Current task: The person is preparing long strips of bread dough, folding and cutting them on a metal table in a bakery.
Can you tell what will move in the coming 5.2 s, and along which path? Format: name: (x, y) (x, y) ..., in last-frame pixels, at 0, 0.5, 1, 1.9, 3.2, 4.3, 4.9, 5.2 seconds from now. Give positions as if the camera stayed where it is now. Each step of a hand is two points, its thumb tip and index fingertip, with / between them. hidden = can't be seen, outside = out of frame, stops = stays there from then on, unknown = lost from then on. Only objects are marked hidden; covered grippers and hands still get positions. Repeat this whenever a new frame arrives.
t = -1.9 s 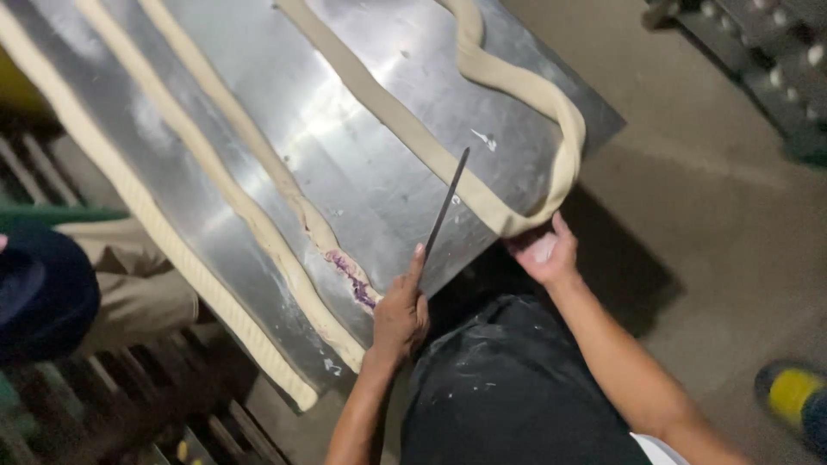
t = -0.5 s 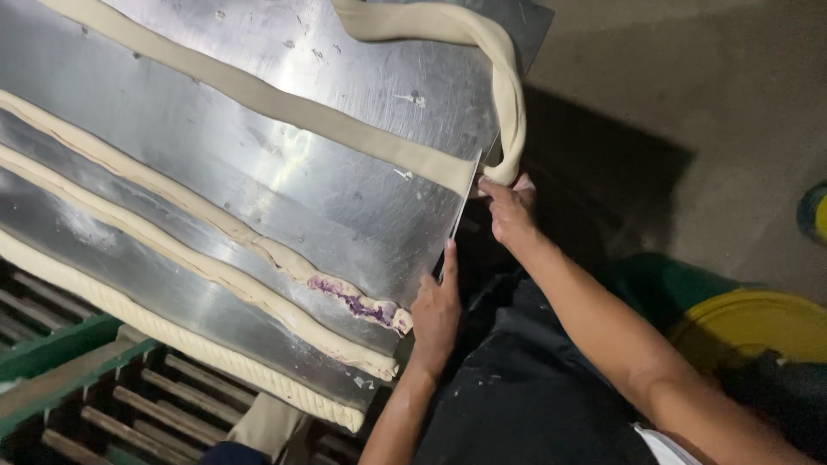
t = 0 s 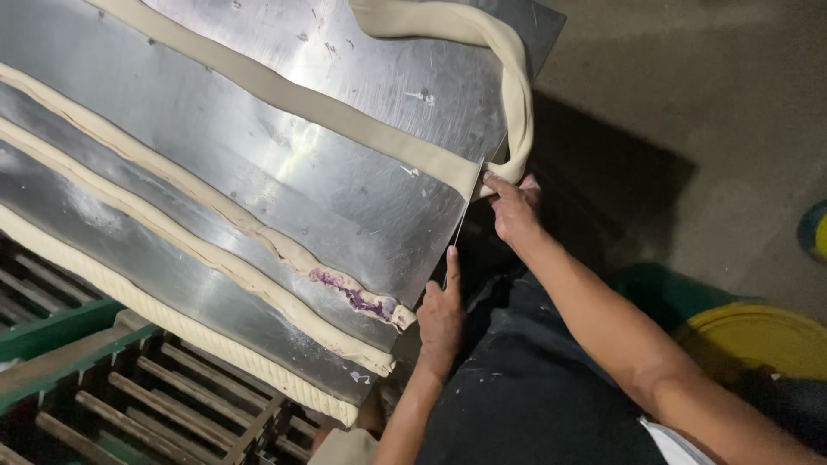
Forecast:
knife with wooden handle: (460, 226) (401, 216) (340, 206) (358, 211) stops
short plain dough strip: (465, 23) (460, 25) (398, 19) outside outside outside outside outside
left hand: (451, 290)/(452, 248) (429, 322)/(423, 282) (374, 262)/(337, 226) (544, 80)/(548, 76) outside/(458, 38) outside outside outside
right hand: (488, 174)/(500, 161) (490, 173)/(493, 158) (527, 158)/(527, 155) (550, 54)/(525, 55) outside outside outside outside

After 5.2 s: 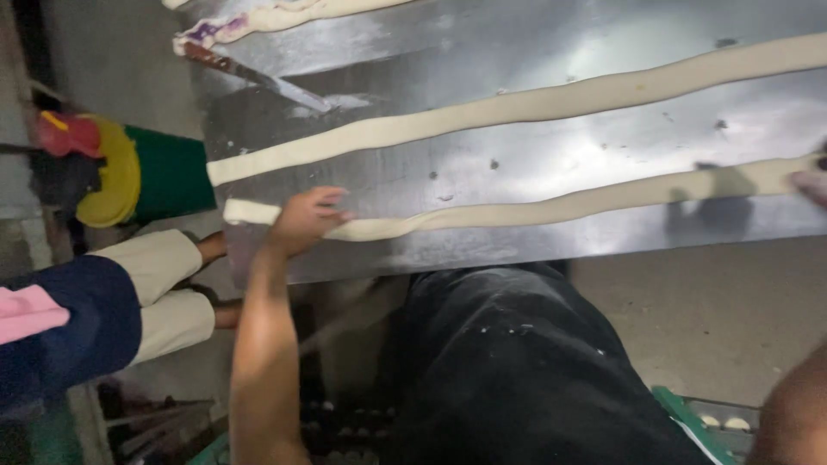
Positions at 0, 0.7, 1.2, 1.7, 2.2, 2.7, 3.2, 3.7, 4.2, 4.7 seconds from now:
short plain dough strip: (543, 211) (432, 221) (412, 226) (414, 222) (420, 221) (423, 220) (407, 222) (434, 223) (459, 220) (473, 221)
left hand: (350, 219)/(340, 193) (243, 228)/(239, 199) (222, 254)/(221, 244) (236, 261)/(237, 241) (237, 260)/(234, 240) (234, 260)/(229, 238) (264, 270)/(228, 240) (295, 270)/(254, 236) (324, 272)/(280, 234) (345, 269)/(300, 233)
right hand: (733, 189)/(753, 155) (345, 253)/(339, 215) (332, 231)/(336, 222) (336, 253)/(338, 223) (348, 255)/(356, 224) (308, 256)/(312, 223) (325, 255)/(318, 226) (361, 255)/(362, 228) (378, 253)/(359, 222) (396, 247)/(393, 211)

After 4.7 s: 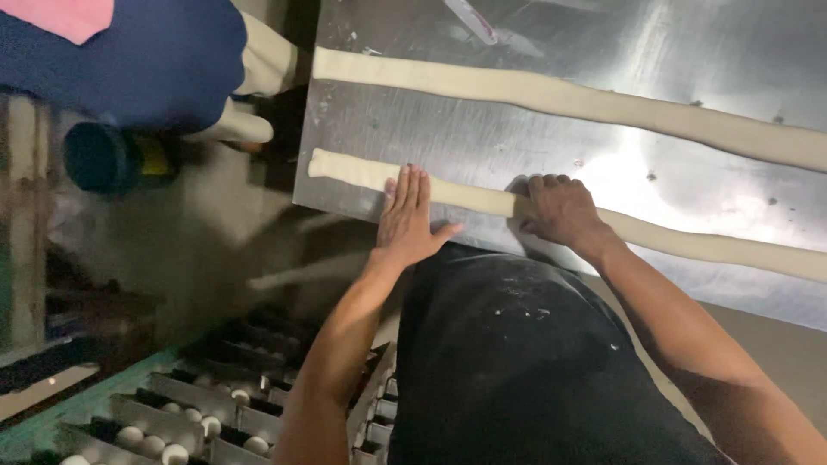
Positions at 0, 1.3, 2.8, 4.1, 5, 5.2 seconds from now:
short plain dough strip: (646, 235) (673, 244) (668, 244) (717, 252) (729, 257) (723, 259)
left hand: (462, 231)/(423, 172) (577, 263)/(543, 198) (752, 304)/(720, 235) outside (770, 303)/(751, 247) (807, 316)/(780, 253)
right hand: (523, 227)/(534, 187) (633, 264)/(622, 219) (782, 300)/(767, 253) outside outside outside

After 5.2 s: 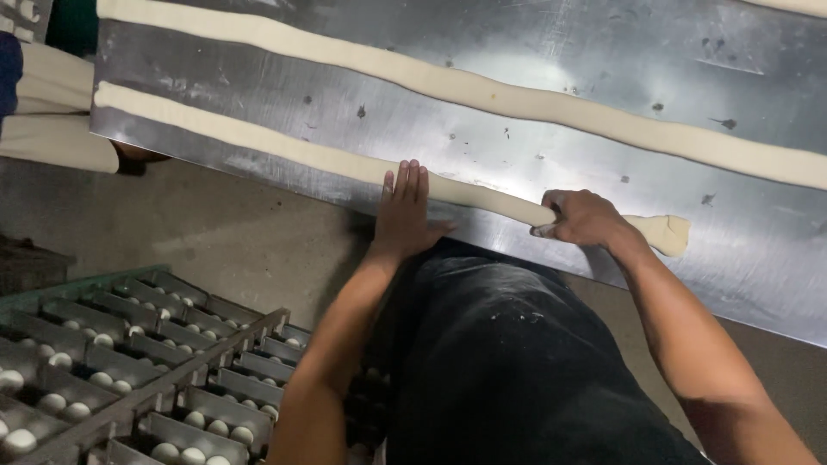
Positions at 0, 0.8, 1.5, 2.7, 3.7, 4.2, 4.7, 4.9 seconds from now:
short plain dough strip: (388, 174) (398, 171) (372, 168) (417, 173) (425, 180) (413, 172) stops
left hand: (457, 228)/(426, 169) (519, 254)/(499, 187) (551, 264)/(532, 195) (669, 291)/(632, 220) (704, 307)/(698, 243) (624, 287)/(623, 254) (482, 215)/(481, 195) (454, 205)/(456, 188)
right hand: (539, 238)/(548, 212) (611, 250)/(614, 206) (676, 271)/(682, 234) (717, 280)/(740, 243) (767, 297)/(780, 265) (724, 273)/(728, 243) (563, 218)/(567, 189) (514, 222)/(514, 196)

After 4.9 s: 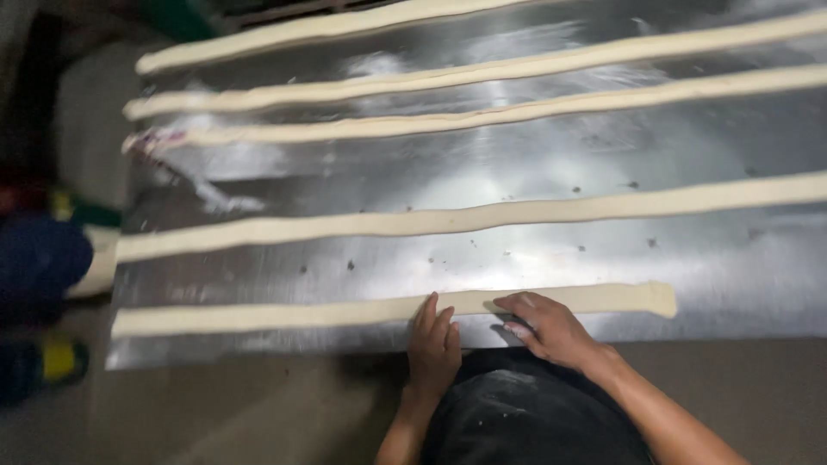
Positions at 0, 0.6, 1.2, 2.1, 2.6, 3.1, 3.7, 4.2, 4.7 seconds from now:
knife with wooden handle: (185, 177) (185, 177) (185, 177) (322, 195) (434, 211) (472, 269) (523, 295) hidden hidden
left hand: (453, 325)/(449, 309) (497, 292)/(490, 272) (213, 204)/(212, 205) unknown
right hand: (509, 323)/(499, 301) (626, 332)/(623, 303) (507, 305)/(511, 280) (507, 357)/(518, 341) (531, 344)/(537, 325) (596, 373)/(601, 353) outside outside outside

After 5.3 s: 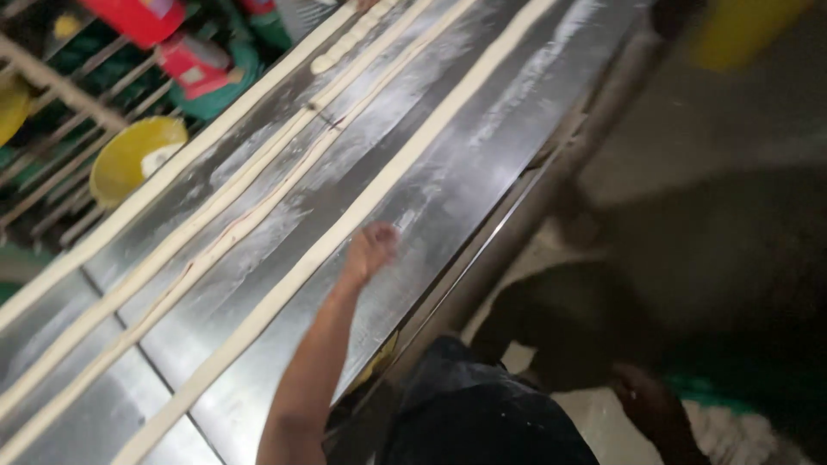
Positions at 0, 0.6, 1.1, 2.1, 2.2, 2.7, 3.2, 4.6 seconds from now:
long dough strip with purple filling: (174, 291) (174, 291) (174, 291) (399, 35) (400, 30) (408, 9) (411, 6) (288, 126)
left hand: (393, 243)/(394, 237) (320, 133)/(321, 141) (328, 102)/(328, 106) (464, 15)/(453, 10) (466, 16)/(453, 10) (481, 11)/(475, 6) (482, 15)/(480, 5) (392, 87)/(384, 83)
right hand: (610, 402)/(610, 394) (604, 224)/(601, 218) (578, 161)/(574, 154) outside outside outside outside (422, 49)/(410, 51)

